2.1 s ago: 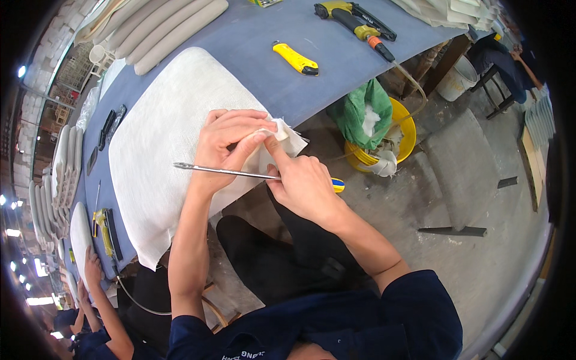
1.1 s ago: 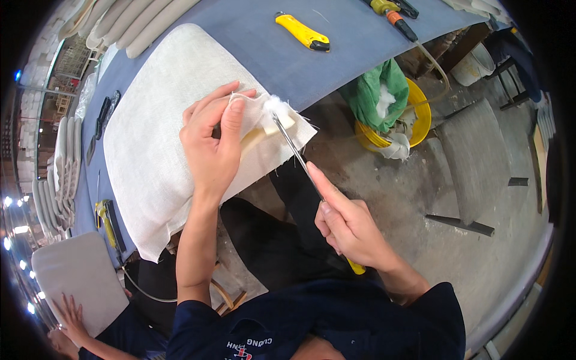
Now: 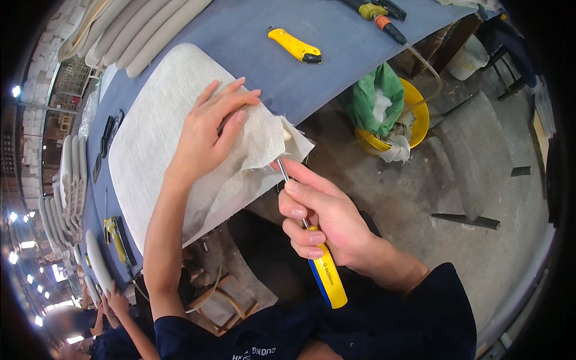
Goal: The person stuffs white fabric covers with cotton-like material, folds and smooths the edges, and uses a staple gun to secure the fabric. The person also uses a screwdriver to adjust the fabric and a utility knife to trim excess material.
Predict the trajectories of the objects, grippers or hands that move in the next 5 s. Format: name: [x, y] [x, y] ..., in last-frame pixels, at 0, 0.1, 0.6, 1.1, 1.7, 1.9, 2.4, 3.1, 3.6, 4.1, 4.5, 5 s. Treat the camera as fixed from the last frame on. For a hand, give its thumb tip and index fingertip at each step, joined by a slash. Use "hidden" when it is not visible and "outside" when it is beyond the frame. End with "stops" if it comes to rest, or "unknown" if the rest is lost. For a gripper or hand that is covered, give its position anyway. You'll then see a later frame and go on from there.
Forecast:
long screwdriver with yellow and blue handle: [304, 219] [298, 219] [305, 207] [297, 207] [359, 213] [352, 227] [379, 197] [331, 50] hidden hidden hidden hidden
cushion with white fabric cover: [191, 148] [190, 151] [184, 151] [183, 155] [186, 149] [188, 146] [200, 138] [202, 139] [207, 126] [220, 112] [223, 100] [224, 100]
left hand: [236, 109]/[252, 97] [237, 110]/[252, 101] [235, 115]/[257, 104] [238, 126]/[268, 104] [272, 144]/[277, 111] [276, 143]/[277, 114] [260, 197]/[256, 158] [253, 206]/[236, 172] [264, 162]/[259, 119] [273, 168]/[256, 109] [264, 157]/[267, 133] [275, 158]/[275, 138]
right hand: [293, 186]/[272, 165] [286, 184]/[263, 165] [301, 199]/[282, 188] [297, 197]/[279, 193] [339, 225]/[341, 223] [337, 235]/[337, 236] [362, 202]/[361, 203] [313, 47]/[310, 48] [288, 148]/[293, 127] [283, 164]/[288, 146] [284, 166]/[297, 151] [294, 174]/[306, 161]

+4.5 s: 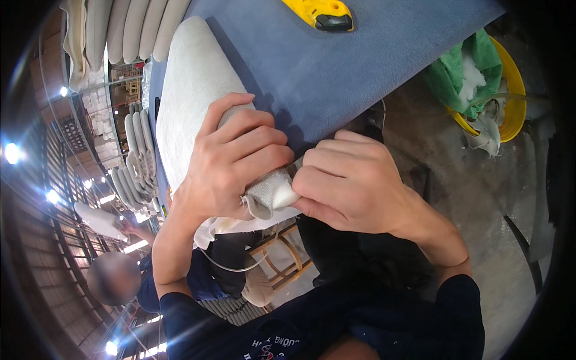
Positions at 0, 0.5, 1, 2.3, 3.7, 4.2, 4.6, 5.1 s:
cushion with white fabric cover: [209, 126] [221, 114] [224, 127] [210, 154] [203, 155] [188, 159] [199, 147] [197, 164]
left hand: [279, 186]/[280, 155] [290, 191]/[291, 162] [283, 181]/[229, 158] [256, 181]/[275, 134] [277, 186]/[267, 147] [289, 151]/[292, 137] [309, 145]/[320, 136] [280, 150]/[290, 132]
right hand: [300, 203]/[315, 190] [321, 203]/[337, 190] [319, 219]/[338, 205] [288, 207]/[295, 201] [261, 206]/[263, 197] outside unknown

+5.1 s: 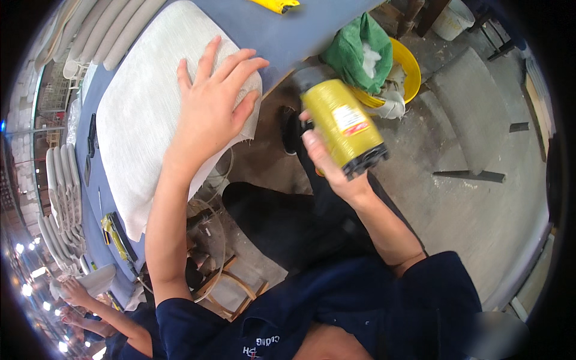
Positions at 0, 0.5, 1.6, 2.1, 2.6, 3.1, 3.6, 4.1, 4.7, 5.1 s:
yellow-green pneumatic staple gun: [340, 124] [331, 74] outside stops
cushion with white fabric cover: [169, 108] [165, 109] [170, 109] [174, 102] [173, 103] [172, 97] [170, 109] [190, 91] [204, 77] [199, 74]
left hand: [248, 91]/[262, 67] [246, 95]/[258, 69] [230, 84]/[241, 61] [212, 103]/[214, 89] [217, 115]/[244, 59] [239, 105]/[255, 79] [238, 97]/[255, 59] [231, 117]/[219, 67] [238, 116]/[211, 68] [254, 114]/[227, 65]
right hand: [300, 139]/[307, 116] [313, 107]/[320, 68] [278, 87]/[271, 83] [258, 106]/[264, 86] [251, 100]/[265, 85] [250, 98]/[266, 99] [251, 93]/[270, 95] [248, 119]/[260, 107] [259, 135]/[270, 131] [249, 131]/[253, 120]

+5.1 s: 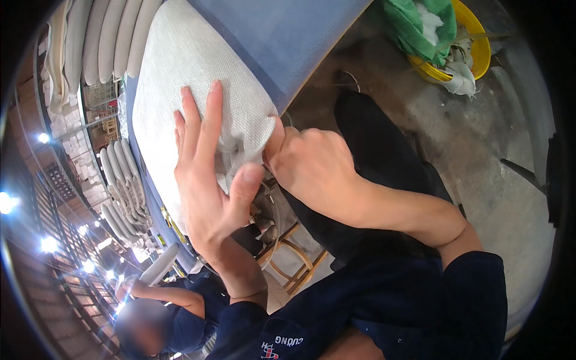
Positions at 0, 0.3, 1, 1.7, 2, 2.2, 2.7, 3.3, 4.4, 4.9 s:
yellow-green pneumatic staple gun: hidden hidden hidden [393, 107] [345, 151] [336, 162] [338, 172] [362, 69] hidden hidden
cushion with white fabric cover: [193, 108] [189, 123] [170, 141] [182, 148] [185, 142] [184, 136] [189, 131] [182, 150] [172, 146] [184, 112]
left hand: [260, 159]/[220, 89] [275, 97]/[228, 64] [266, 115]/[253, 88] [266, 110]/[261, 83] [263, 113]/[261, 82] [252, 118]/[261, 81] [253, 121]/[264, 84] [260, 110]/[247, 74] [228, 61]/[241, 42] [265, 82]/[260, 47]
right hand: [277, 147]/[280, 134] [266, 161]/[274, 159] outside [346, 166]/[351, 129] [315, 169]/[319, 150] [313, 181]/[312, 154] [309, 187]/[310, 151] [343, 123]/[353, 60] [271, 95]/[288, 120] [307, 110]/[319, 131]

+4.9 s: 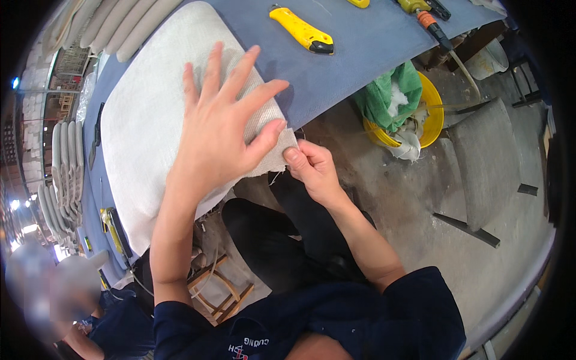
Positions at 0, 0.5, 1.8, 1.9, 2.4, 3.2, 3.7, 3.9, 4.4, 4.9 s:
long screwdriver with yellow and blue handle: [356, 2] [356, 2] [356, 2] [356, 2] [356, 2] [356, 2] [356, 2] [356, 2] [356, 2] [481, 264]
yellow-green pneumatic staple gun: [418, 4] [418, 4] [434, 110] [342, 188] [330, 200] [324, 188] [369, 149] [437, 20] outside outside
cushion with white fabric cover: [184, 117] [192, 113] [171, 144] [174, 147] [180, 147] [179, 148] [182, 148] [185, 143] [173, 137] [178, 159]
left hand: [270, 120]/[277, 90] [265, 130]/[275, 98] [276, 139]/[279, 114] [278, 136]/[283, 112] [265, 139]/[286, 112] [265, 132]/[284, 108] [252, 149]/[262, 104] [259, 151]/[251, 90] [274, 121]/[258, 79] [221, 143]/[183, 106]
right hand: [287, 151]/[289, 170] [278, 144]/[285, 164] [377, 145]/[391, 111] [307, 206]/[318, 188] [295, 209]/[301, 180] [293, 201]/[299, 173] [348, 164]/[367, 124] [414, 19]/outside outside unknown

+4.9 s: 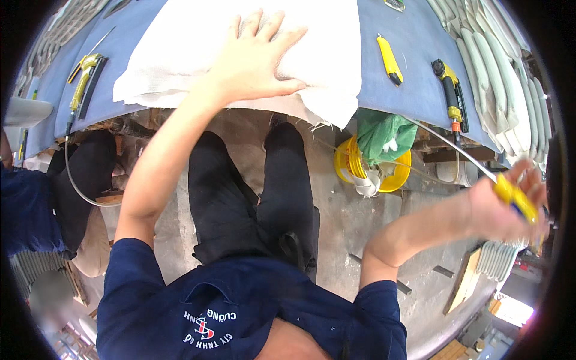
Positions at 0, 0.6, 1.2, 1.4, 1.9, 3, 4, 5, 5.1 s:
long screwdriver with yellow and blue handle: [481, 168] [391, 124] [304, 40] [362, 7] [358, 58] [394, 92] [409, 39] [296, 195] [293, 193]
cushion with white fabric cover: [252, 52] [248, 53] [244, 58] [250, 54] [248, 51] [245, 53] [242, 46] [244, 57] [244, 57]
left hand: [296, 72]/[305, 27] [303, 86]/[315, 35] [309, 93]/[319, 39] [308, 91]/[316, 37] [307, 88]/[317, 36] [296, 79]/[313, 40] [299, 80]/[314, 43] [294, 57]/[296, 59] [298, 48]/[299, 51]
right hand: [539, 211]/[533, 194] [510, 212]/[483, 184] [506, 144]/[469, 115] outside [527, 151]/[475, 147] [526, 166]/[478, 135] [481, 6]/[462, 20] [308, 148]/[285, 136] [307, 140]/[279, 135]

